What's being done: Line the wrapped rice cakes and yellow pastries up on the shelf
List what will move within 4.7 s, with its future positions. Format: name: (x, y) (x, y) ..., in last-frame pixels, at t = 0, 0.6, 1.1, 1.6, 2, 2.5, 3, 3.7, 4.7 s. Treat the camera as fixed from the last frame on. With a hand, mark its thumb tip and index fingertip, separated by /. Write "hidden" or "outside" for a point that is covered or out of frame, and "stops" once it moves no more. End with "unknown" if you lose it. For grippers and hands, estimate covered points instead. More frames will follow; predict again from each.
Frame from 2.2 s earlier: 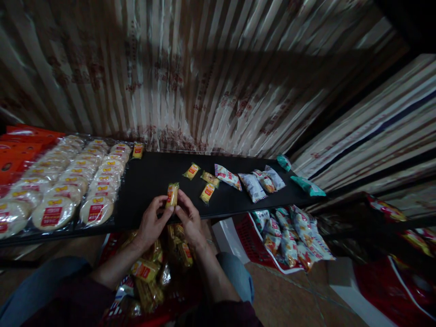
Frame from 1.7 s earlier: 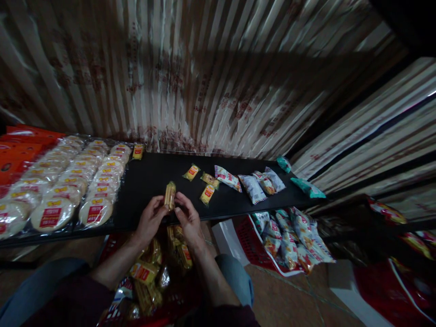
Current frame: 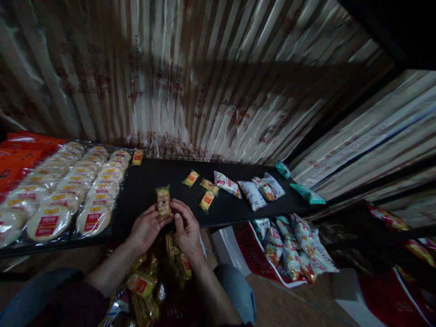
yellow wrapped pastry: (163, 202) (164, 200) (164, 198) (157, 189) (153, 181) (145, 170) (139, 164) (136, 162) (135, 163)
left hand: (164, 212)/(165, 204) (164, 210)/(165, 202) (163, 205)/(162, 202) (157, 201)/(154, 195) (146, 194)/(151, 186) (141, 181)/(145, 175) (142, 175)/(143, 169) stops
right hand: (177, 213)/(170, 205) (171, 214)/(167, 203) (167, 211)/(166, 199) (160, 199)/(158, 196) (151, 190)/(152, 187) (145, 179)/(147, 174) (144, 173)/(142, 171) (141, 171)/(140, 170) (139, 171)/(139, 166)

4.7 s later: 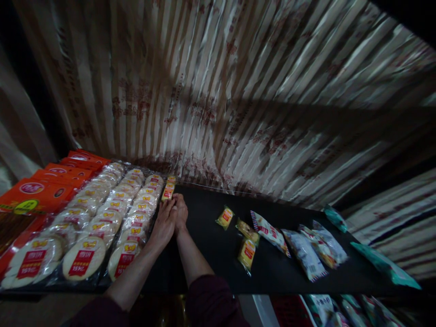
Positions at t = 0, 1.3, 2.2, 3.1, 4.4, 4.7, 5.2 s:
left hand: (174, 208)/(176, 200) (175, 209)/(175, 201) (202, 282)/(200, 264) outside/(164, 321) outside/(183, 314) outside/(186, 316) (186, 318)/(187, 301)
right hand: (172, 203)/(172, 197) (175, 203)/(176, 192) (193, 268)/(186, 252) outside outside/(204, 323) outside/(211, 323) outside

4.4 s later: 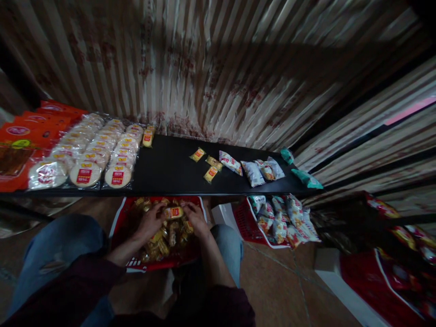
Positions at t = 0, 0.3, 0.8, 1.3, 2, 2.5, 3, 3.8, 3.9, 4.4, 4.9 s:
yellow wrapped pastry: (172, 213) (176, 209) (174, 202) (174, 201) (172, 196) (171, 200) (171, 203) (172, 202) stops
left hand: (165, 213)/(167, 205) (167, 205)/(168, 201) (163, 192)/(166, 192) (172, 193)/(166, 189) (176, 201)/(174, 192) (168, 199)/(171, 199) (169, 199)/(170, 200) (171, 205)/(173, 205) (172, 205)/(174, 206) (173, 201)/(176, 204) (172, 200)/(171, 201)

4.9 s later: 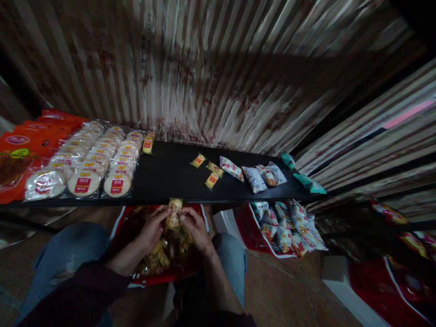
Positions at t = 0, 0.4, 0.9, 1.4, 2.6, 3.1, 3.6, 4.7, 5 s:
yellow wrapped pastry: (174, 213) (177, 212) (171, 210) (174, 204) (164, 175) (161, 164) (158, 158) (150, 148) (148, 146)
left hand: (172, 210)/(172, 211) (175, 214)/(173, 217) (170, 214)/(165, 216) (165, 214)/(171, 211) (157, 188)/(160, 180) (154, 177)/(157, 167) (154, 168)/(156, 160) (153, 157)/(152, 151) (153, 157)/(153, 150)
right hand: (181, 217)/(180, 215) (178, 220)/(179, 216) (173, 221)/(177, 210) (170, 215)/(171, 207) (161, 186)/(165, 175) (158, 175)/(163, 165) (157, 169)/(162, 161) (154, 160)/(154, 157) (154, 158)/(154, 157)

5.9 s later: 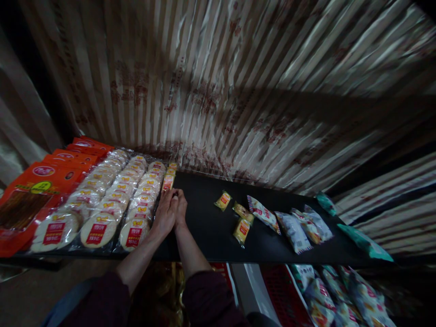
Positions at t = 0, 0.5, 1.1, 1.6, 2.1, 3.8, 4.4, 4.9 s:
left hand: (174, 198)/(176, 190) (174, 198)/(176, 189) (176, 199)/(176, 190) (177, 202)/(178, 194) (181, 215)/(182, 207) (157, 318)/(166, 303) (176, 310)/(180, 298) (185, 303)/(186, 289)
right hand: (173, 196)/(172, 195) (173, 196)/(171, 193) (174, 198)/(172, 191) (176, 201)/(172, 194) (181, 213)/(174, 208) outside/(160, 305) (190, 295)/(189, 287) (200, 299)/(195, 298)

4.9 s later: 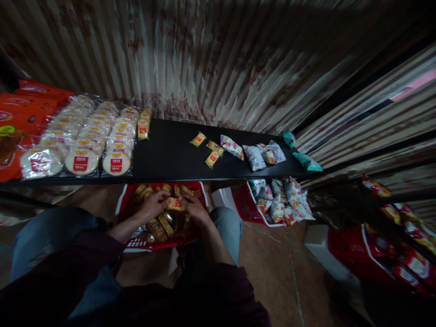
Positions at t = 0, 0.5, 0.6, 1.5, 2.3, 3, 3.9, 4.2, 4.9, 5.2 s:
yellow wrapped pastry: (176, 203) (177, 200) (180, 195) (183, 182) (176, 178) (173, 177) (169, 172) (168, 171) (168, 162) (168, 163)
left hand: (169, 201)/(171, 196) (171, 188)/(172, 186) (171, 186)/(172, 184) (180, 188)/(180, 178) (173, 182)/(174, 176) (170, 179)/(170, 174) (169, 179)/(170, 171) (170, 177)/(169, 172) (165, 167)/(165, 167) (167, 167)/(165, 168)
right hand: (180, 198)/(178, 200) (180, 200)/(177, 195) (182, 197)/(180, 191) (187, 187)/(187, 182) (189, 186)/(186, 179) (187, 184)/(184, 176) (182, 179)/(178, 173) (179, 177)/(175, 173) (177, 170)/(178, 167) (179, 169)/(176, 167)

